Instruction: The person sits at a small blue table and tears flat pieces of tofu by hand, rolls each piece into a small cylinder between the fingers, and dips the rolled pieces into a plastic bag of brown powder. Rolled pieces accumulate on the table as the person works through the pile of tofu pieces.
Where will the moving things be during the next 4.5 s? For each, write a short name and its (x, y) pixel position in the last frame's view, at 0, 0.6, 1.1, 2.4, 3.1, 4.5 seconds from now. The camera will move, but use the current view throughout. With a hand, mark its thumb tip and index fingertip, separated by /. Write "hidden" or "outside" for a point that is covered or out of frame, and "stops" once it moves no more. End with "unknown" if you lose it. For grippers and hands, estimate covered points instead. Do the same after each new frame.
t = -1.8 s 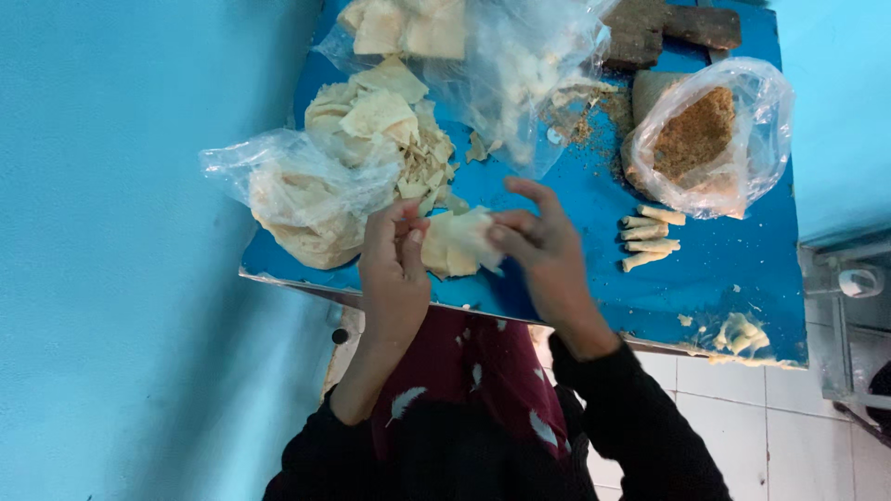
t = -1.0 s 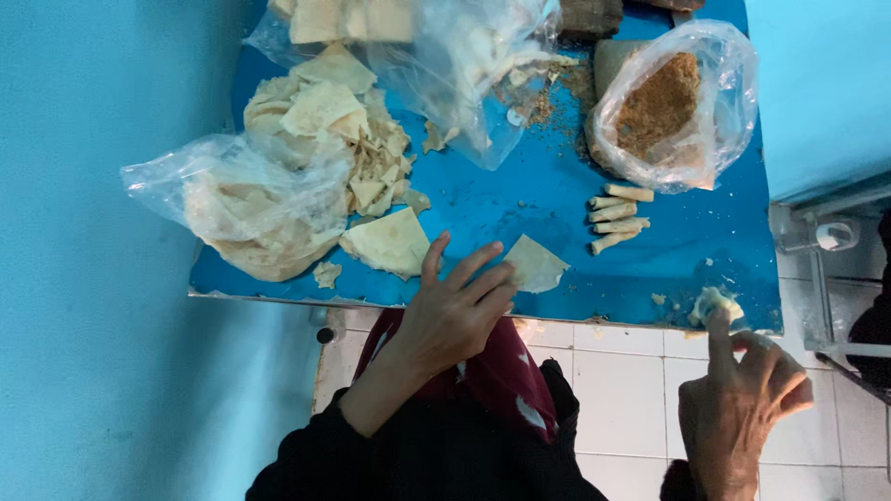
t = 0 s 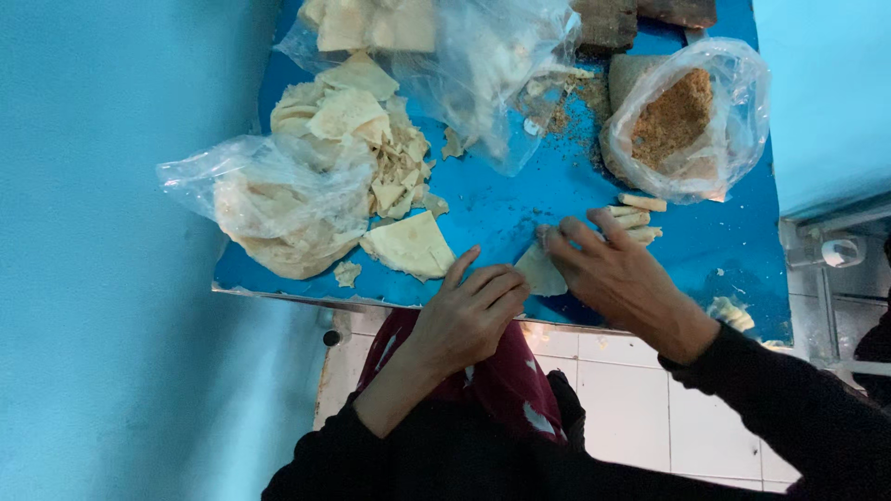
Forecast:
left hand: (516, 309)/(524, 290) (513, 306)/(522, 289) (516, 309)/(524, 291) (513, 279)/(503, 272) (527, 304)/(541, 275) (529, 290)/(528, 280)
right hand: (576, 264)/(555, 239) (701, 129)/(694, 96) (637, 147)/(646, 144) (583, 278)/(573, 246) (587, 281)/(587, 221) (555, 270)/(546, 207)

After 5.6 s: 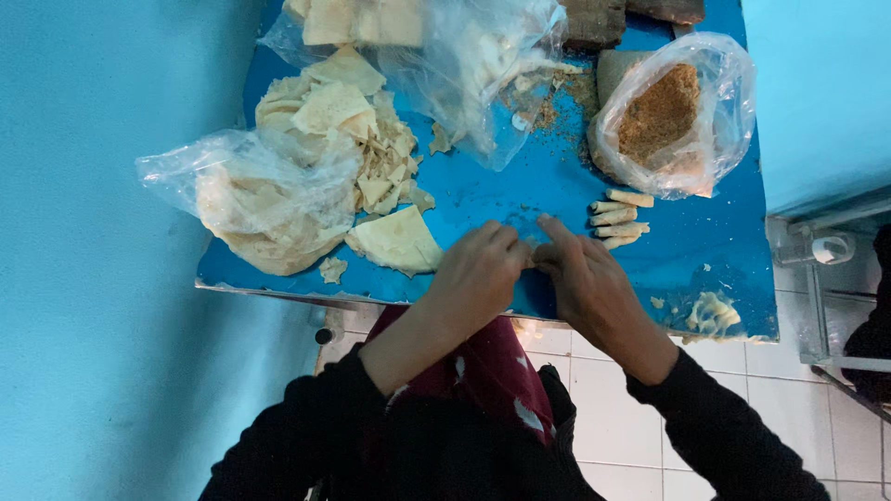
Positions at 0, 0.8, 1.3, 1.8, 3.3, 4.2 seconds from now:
thin pale tofu sheet for a roll: (535, 255) (534, 254) (533, 271) (525, 248) (626, 211) (626, 211)
small torn tofu piece: hidden hidden hidden hidden (494, 260) (442, 209)
left hand: (510, 266)/(514, 264) (511, 279)/(512, 269) (519, 318)/(510, 281) (445, 246)/(426, 199) (488, 247)/(484, 249) (399, 236)/(380, 206)
right hand: (546, 266)/(545, 218) (550, 269)/(544, 217) (573, 315)/(551, 267) (530, 256)/(541, 195) (519, 236)/(512, 197) (467, 211)/(470, 163)

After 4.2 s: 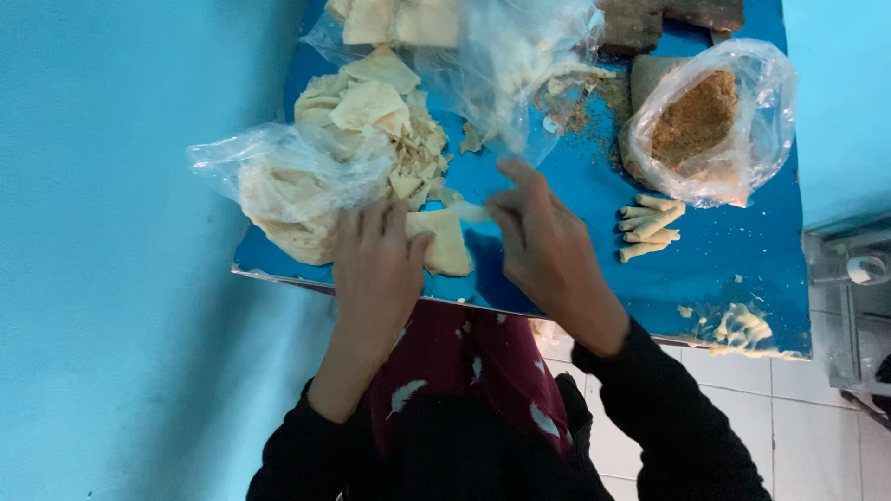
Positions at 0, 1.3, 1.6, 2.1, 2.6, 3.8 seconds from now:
small torn tofu piece: (471, 212) (448, 187) stops
thin pointed tofu sheet: hidden (449, 228) (450, 224) (555, 235) (544, 276) (551, 278)
left hand: (426, 236)/(409, 206) (444, 236)/(429, 200) (443, 237)/(436, 216) (431, 236)/(435, 220) (540, 272)/(536, 251) (545, 284)/(545, 268)
right hand: (496, 215)/(502, 167) (468, 230)/(484, 190) (464, 228)/(480, 183) (580, 221)/(591, 189) (570, 278)/(592, 232) (578, 284)/(615, 245)

